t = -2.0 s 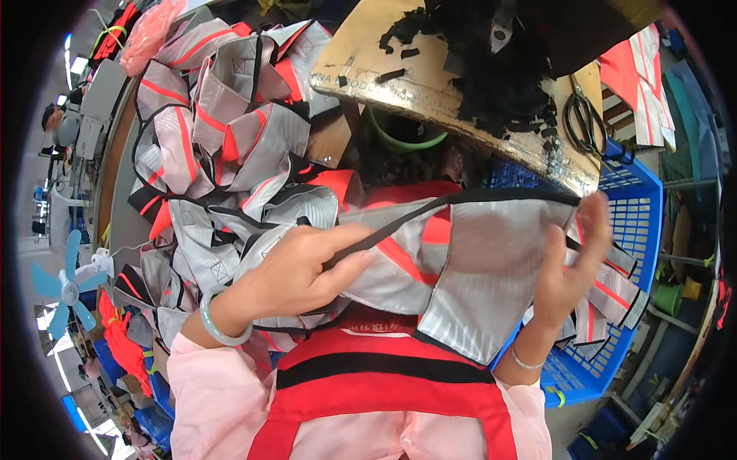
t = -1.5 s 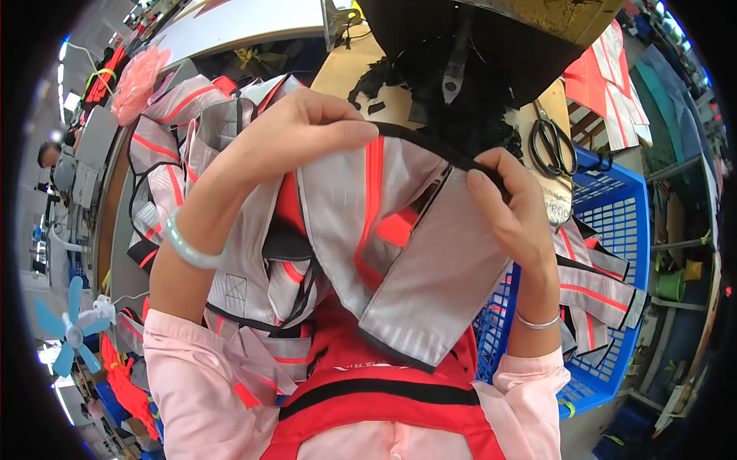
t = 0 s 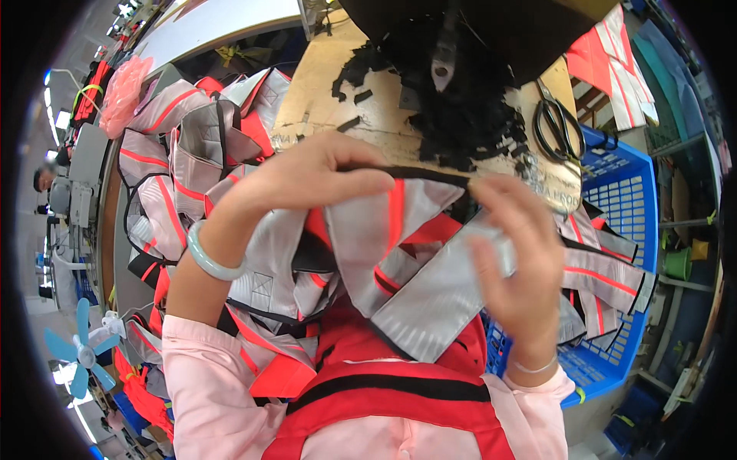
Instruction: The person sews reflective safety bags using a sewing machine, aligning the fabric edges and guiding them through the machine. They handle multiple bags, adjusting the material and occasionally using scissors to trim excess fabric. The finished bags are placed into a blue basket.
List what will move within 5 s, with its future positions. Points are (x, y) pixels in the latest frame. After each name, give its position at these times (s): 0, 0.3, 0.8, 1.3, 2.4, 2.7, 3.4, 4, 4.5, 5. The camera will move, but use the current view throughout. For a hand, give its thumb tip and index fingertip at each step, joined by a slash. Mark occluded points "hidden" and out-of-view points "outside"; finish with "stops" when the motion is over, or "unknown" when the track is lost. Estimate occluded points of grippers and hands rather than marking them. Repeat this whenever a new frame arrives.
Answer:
grey fabric piece with neon red stripes and black trim: (409, 253) (418, 273) (463, 265) (473, 215) (559, 297) (604, 275) stops
grey and neon red fabric piece with white lettering: hidden (317, 298) (323, 297) (343, 211) (319, 242) (327, 270) (342, 314) (329, 312) (369, 255) (383, 215)
left hand: (381, 184)/(380, 178) (383, 261)/(376, 230) (378, 257)/(369, 242) (409, 98)/(407, 105) (378, 170)/(378, 170) (421, 229)/(420, 222) (385, 270)/(395, 244) (374, 287)/(367, 252) (402, 159)/(401, 158) (402, 103)/(404, 110)
right hand: (467, 236)/(482, 191) (433, 256)/(447, 241) (472, 248)/(488, 237) (494, 125)/(506, 138) (696, 326)/(694, 309) unknown

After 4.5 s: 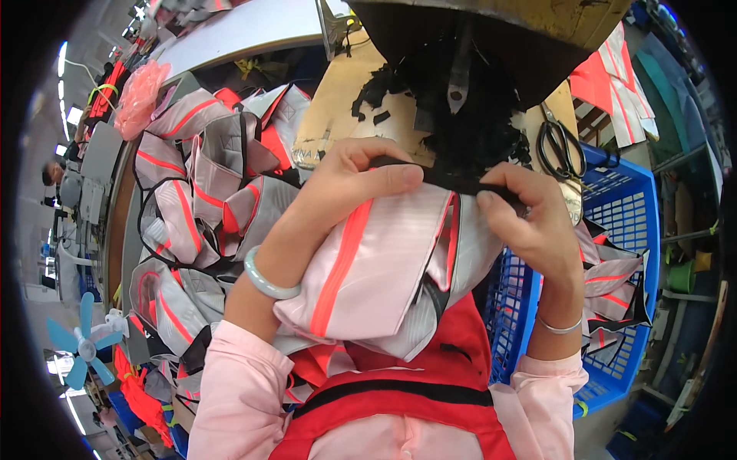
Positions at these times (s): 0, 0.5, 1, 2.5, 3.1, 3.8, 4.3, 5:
grey and neon red fabric piece with white lettering: (386, 264) (398, 229) (391, 219) (400, 338) (427, 323) (410, 223) (410, 213) (403, 213)
left hand: (418, 179)/(417, 178) (417, 127)/(418, 134) (417, 117)/(423, 123) (428, 287)/(437, 265) (437, 264)/(446, 245) (424, 140)/(414, 127) (421, 126)/(414, 112) (416, 121)/(411, 112)
right hand: (486, 204)/(483, 197) (478, 147)/(474, 152) (474, 132)/(468, 139) (491, 312)/(507, 299) (477, 265)/(486, 249) (465, 149)/(465, 149) (462, 133)/(462, 132) (489, 142)/(492, 140)

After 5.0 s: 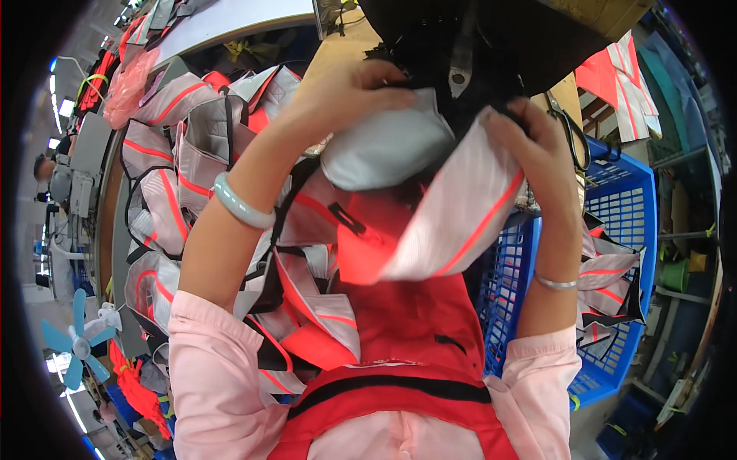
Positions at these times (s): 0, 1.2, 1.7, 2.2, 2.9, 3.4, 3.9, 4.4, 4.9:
grey and neon red fabric piece with white lettering: (397, 201) (392, 318) (406, 254) (417, 235) (397, 246) (382, 293) (402, 328) (395, 273) (396, 252)
left hand: (414, 103)/(408, 93) (387, 270)/(389, 256) (406, 139)/(398, 135) (415, 114)/(409, 113) (384, 100)/(387, 100) (339, 194)/(337, 181) (421, 247)/(416, 225) (424, 180)/(415, 160) (432, 142)/(414, 125)
right hand: (494, 128)/(496, 127) (458, 263)/(457, 260) (477, 144)/(475, 142) (475, 120)/(473, 122) (514, 122)/(508, 126) (474, 321)/(475, 317) (497, 267)/(500, 243) (473, 164)/(473, 162) (465, 125)/(462, 127)

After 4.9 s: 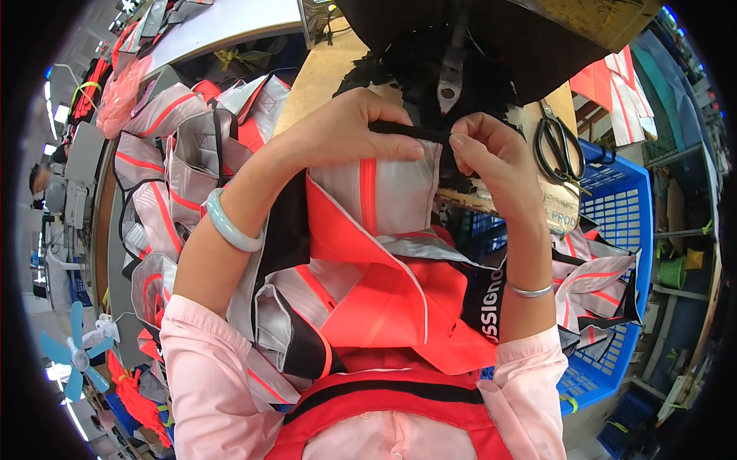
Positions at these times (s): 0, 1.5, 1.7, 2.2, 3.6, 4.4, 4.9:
grey and neon red fabric piece with white lettering: (386, 270) (387, 254) (384, 254) (398, 307) (473, 259) (468, 238) (485, 312)
grey and neon red fabric piece with black panel: hidden hidden hidden hidden (337, 255) (347, 224) (367, 320)
left hand: (420, 159)/(403, 139) (414, 123)/(405, 132) (413, 119)/(407, 129) (412, 234)/(412, 220) (420, 185)/(405, 155) (426, 123)/(417, 114) (381, 303)/(376, 276)
right hand: (455, 139)/(452, 141) (455, 118)/(449, 120) (474, 110)/(466, 116) (423, 253)/(419, 236) (482, 178)/(481, 168) (477, 126)/(471, 126) (557, 375)/(563, 365)

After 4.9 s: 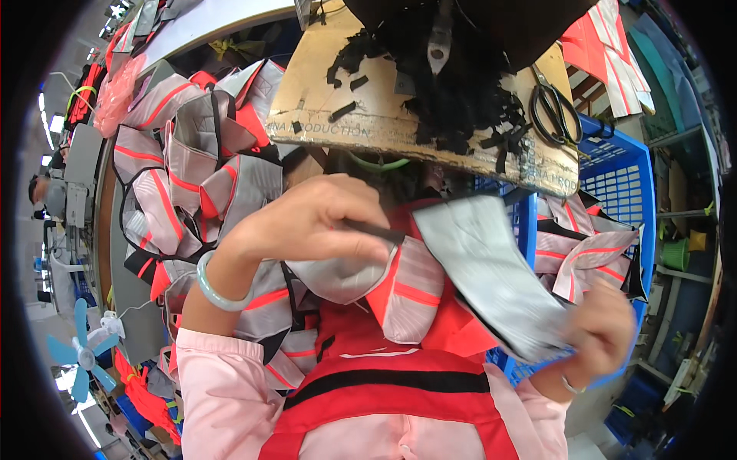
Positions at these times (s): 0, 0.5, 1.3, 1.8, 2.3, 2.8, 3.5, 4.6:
grey and neon red fabric piece with white lettering: (489, 276) (529, 274) (594, 268) stops
grey and neon red fabric piece with black panel: (368, 282) (389, 300) (398, 268) (397, 267) (383, 198) (389, 174) (375, 222) (398, 307)
left hand: (381, 262)/(376, 236) (472, 294)/(471, 274) (408, 205)/(418, 185) (397, 208)/(401, 188) (399, 116)/(390, 114) (398, 86)/(391, 91) (400, 132)/(400, 129) (402, 268)/(408, 257)

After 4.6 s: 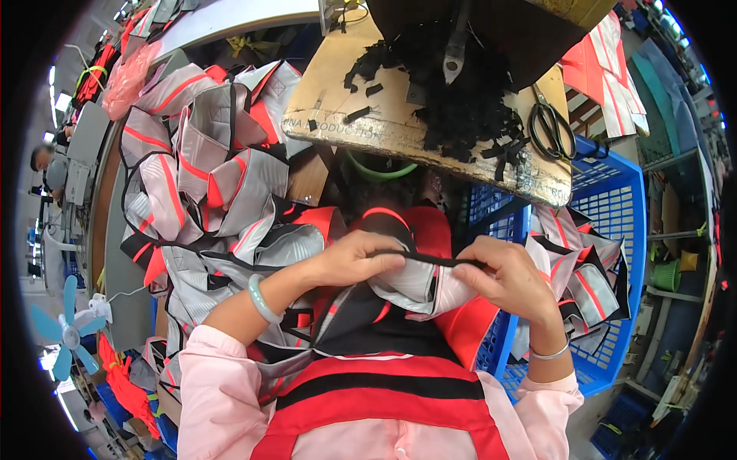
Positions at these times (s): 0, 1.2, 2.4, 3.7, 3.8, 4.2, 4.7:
grey and neon red fabric piece with black panel: (397, 301) (395, 189) (369, 273) (384, 283) (384, 277) (385, 230) (388, 191)
left hand: (403, 264)/(407, 256) (411, 90)/(398, 101) (411, 213)/(422, 206) (408, 245)/(407, 243) (402, 237)/(400, 238) (411, 167)/(407, 162) (418, 110)/(409, 114)
right hand: (464, 268)/(468, 260) (466, 101)/(464, 111) (485, 319)/(489, 262) (443, 238)/(448, 234) (446, 224)/(450, 222) (468, 167)/(467, 176) (470, 108)/(469, 125)

